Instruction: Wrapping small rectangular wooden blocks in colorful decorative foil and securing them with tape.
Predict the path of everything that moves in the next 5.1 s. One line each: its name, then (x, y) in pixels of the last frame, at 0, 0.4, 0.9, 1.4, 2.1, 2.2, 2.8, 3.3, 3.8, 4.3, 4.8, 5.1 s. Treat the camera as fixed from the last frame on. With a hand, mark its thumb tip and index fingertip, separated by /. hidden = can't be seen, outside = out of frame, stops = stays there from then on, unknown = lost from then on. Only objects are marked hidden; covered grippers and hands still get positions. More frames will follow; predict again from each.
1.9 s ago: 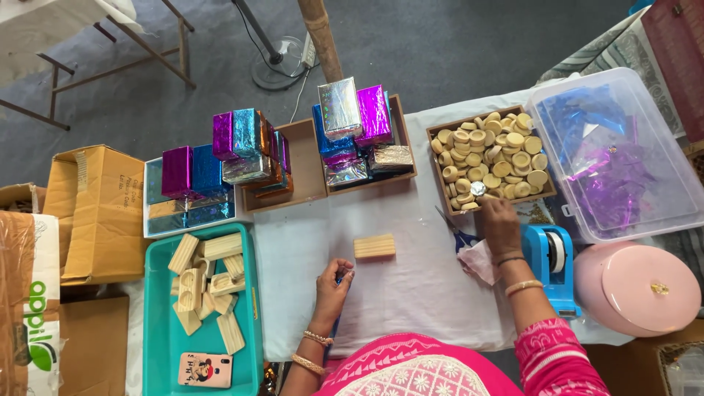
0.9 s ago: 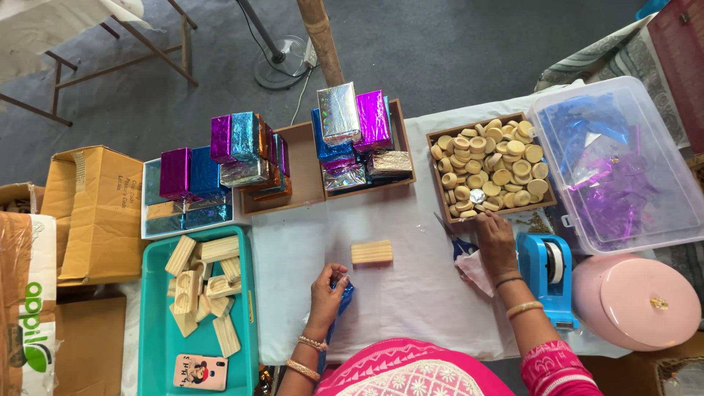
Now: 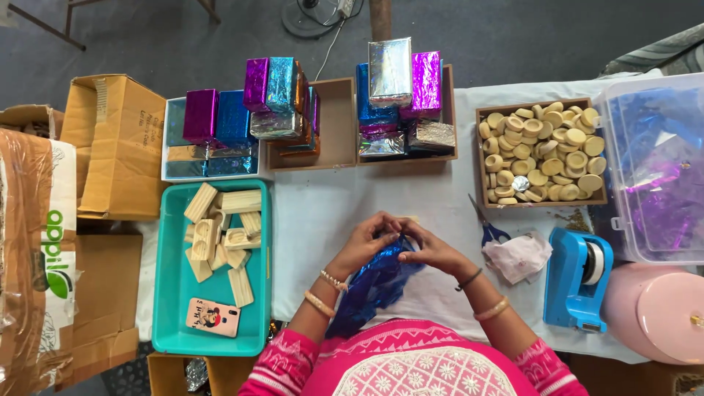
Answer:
blue and silver foil sheet: (376, 283) (383, 267) (378, 214) (399, 236) (391, 249) (388, 247) (394, 241) (392, 240) stops
left hand: (396, 235)/(396, 229) (373, 234)/(372, 217) (339, 188)/(342, 181) (380, 280)/(385, 271) (389, 249)/(384, 221) (391, 244)/(383, 217) (391, 240)/(394, 216) (389, 242)/(395, 221) (387, 241)/(397, 221) (388, 239)/(397, 221) (395, 245)/(398, 222) (396, 244)/(396, 223)
right hand: (399, 259)/(391, 226) (405, 228)/(406, 219) (420, 185)/(415, 173) (453, 252)/(444, 240) (430, 278)/(435, 271) (436, 243)/(437, 242) (399, 207)/(404, 205) (396, 206)/(402, 204) (393, 206)/(399, 204) (395, 202)/(398, 197) (424, 225)/(418, 207) (411, 239)/(399, 206)

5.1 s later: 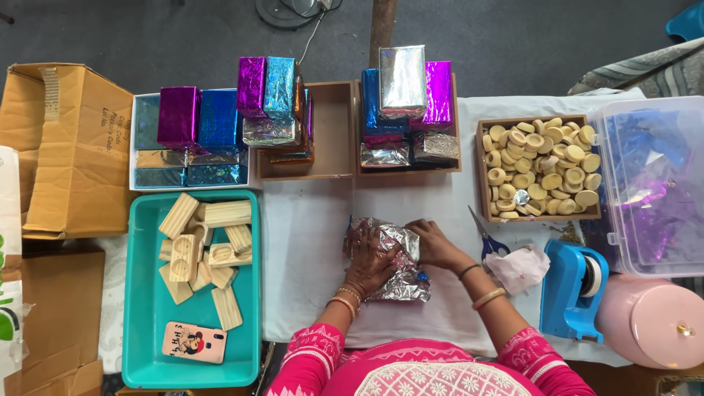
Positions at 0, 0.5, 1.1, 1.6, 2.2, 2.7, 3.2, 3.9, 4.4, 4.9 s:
rectangular wooden block: hidden hidden (443, 241) (412, 235) (405, 235) (408, 245) (406, 246) hidden hidden hidden
blue and silver foil sheet: (394, 259) (394, 256) (396, 244) (382, 240) (402, 252) (404, 258) (402, 255) (403, 232) stops
left hand: (398, 266)/(400, 244) (398, 270)/(398, 242) (408, 265)/(409, 231) (411, 260)/(406, 226) (400, 259)/(387, 216) (376, 261)/(377, 238) (385, 280)/(388, 273) (388, 232)/(382, 227) (402, 262)/(412, 247) (404, 254)/(415, 230)
right hand: (415, 261)/(403, 227) (429, 241)/(426, 221) (443, 246)/(448, 233) (427, 241)/(415, 232) (410, 249)/(417, 233) (415, 258)/(420, 229) (412, 260)/(413, 233) (423, 239)/(429, 234) (420, 237)/(426, 230) (432, 230)/(435, 223)

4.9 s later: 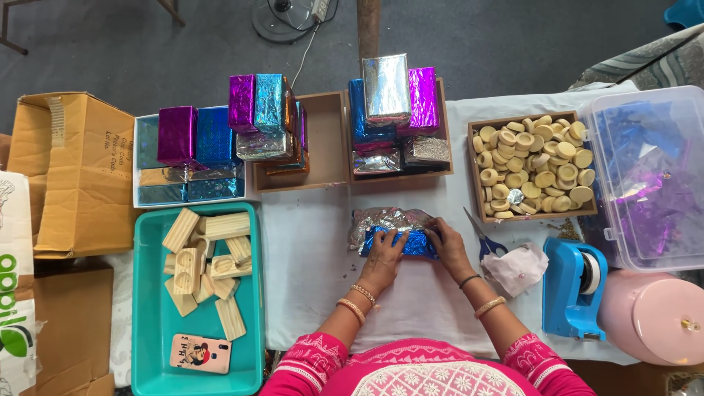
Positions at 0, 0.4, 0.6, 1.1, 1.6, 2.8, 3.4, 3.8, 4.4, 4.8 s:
left hand: (399, 256)/(408, 232) (400, 256)/(408, 232) (400, 256)/(408, 231) (398, 257)/(407, 232) (399, 258)/(403, 235) (382, 250)/(385, 242) (381, 261)/(385, 254) (391, 270)/(393, 253) (359, 234)/(371, 224) (357, 241)/(370, 223)
right hand: (427, 231)/(429, 225) (429, 225)/(434, 217) (420, 212)/(418, 200) (409, 230)/(407, 228) (412, 241)/(409, 236) (415, 258)/(409, 247) stops

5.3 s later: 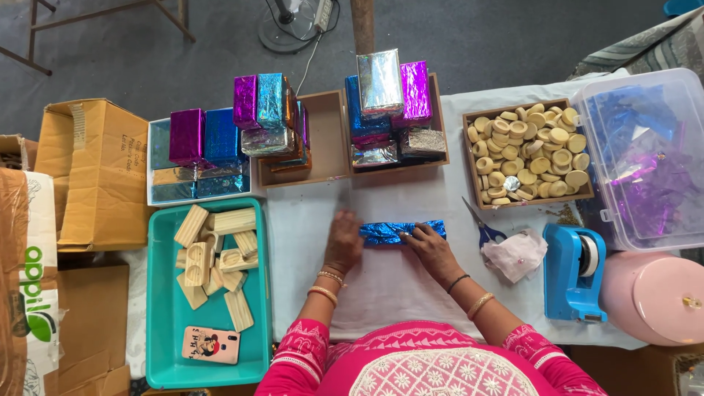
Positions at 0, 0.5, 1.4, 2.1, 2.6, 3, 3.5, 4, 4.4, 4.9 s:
left hand: (361, 236)/(361, 220) (387, 247)/(395, 234) (388, 247)/(398, 233) (389, 247)/(404, 232) (387, 246)/(400, 231) (387, 245)/(397, 231) (387, 244)/(396, 230) (385, 246)/(396, 227) (387, 245)/(396, 230) (387, 245)/(400, 232)
right hand: (412, 245)/(403, 234) (419, 246)/(414, 235) (408, 241)/(412, 236) (416, 264)/(408, 252) (414, 264)/(410, 254) (404, 235)/(409, 233) (410, 240)/(406, 232) (405, 235)/(404, 230) (410, 232)/(411, 229) (406, 229)/(413, 222)

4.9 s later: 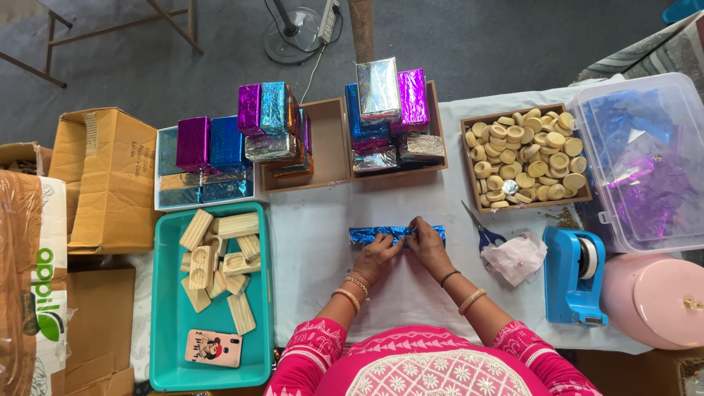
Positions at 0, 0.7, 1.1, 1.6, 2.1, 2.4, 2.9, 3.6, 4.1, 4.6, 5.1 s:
piece of clear tape: hidden hidden hidden (586, 294) (586, 300) (575, 307) (501, 275) (405, 233) (403, 234) hidden hidden
left hand: (388, 251)/(401, 238) (385, 252)/(399, 237) (377, 248)/(393, 232) (379, 245)/(397, 231) (380, 245)/(397, 228) (383, 249)/(398, 230) (390, 254)/(400, 232) (391, 263)/(397, 236) (393, 261)/(397, 235) (392, 259)/(396, 232) (392, 243)/(395, 216)
right hand: (407, 235)/(413, 228) (507, 271)/(511, 267) (609, 296)/(611, 291) (580, 294)/(584, 295) (585, 301)/(600, 299) (585, 308)/(595, 309) (530, 315)/(535, 311) (404, 232)/(408, 232) (403, 233)/(413, 227) (407, 239)/(420, 228) (424, 257)/(427, 261)

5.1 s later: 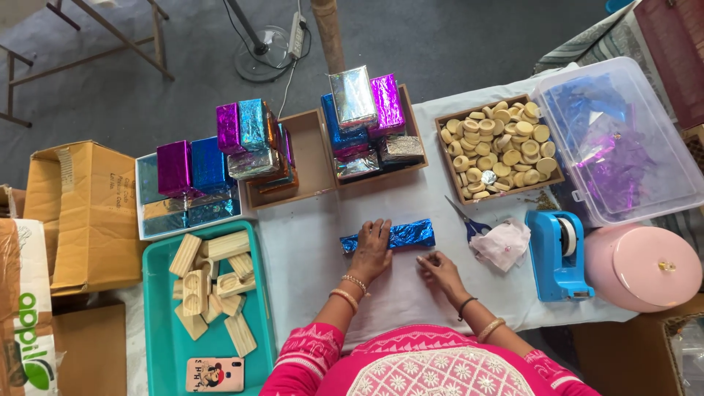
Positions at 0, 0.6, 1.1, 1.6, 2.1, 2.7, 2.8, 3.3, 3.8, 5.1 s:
blue and silver foil sheet: (388, 236) (401, 217) (401, 220) (400, 220) (400, 223) (399, 223) (399, 222) (398, 222) (401, 222) (403, 226)
left hand: (388, 248)/(389, 220) (407, 241)/(384, 217) (400, 216)/(394, 204) (398, 219)/(396, 199) (401, 212)/(398, 204) (395, 201)/(398, 196) (393, 199)/(397, 194) (393, 219)/(386, 214) (395, 227)/(396, 213) (395, 235)/(401, 222)
right hand: (420, 258)/(423, 262) (403, 225)/(411, 213) (403, 223)/(404, 206) (407, 222)/(410, 199) (407, 214)/(413, 199) (404, 217)/(409, 199) (405, 216)/(408, 199) (402, 213)/(401, 200) (406, 215)/(400, 199) (409, 220)/(404, 215)

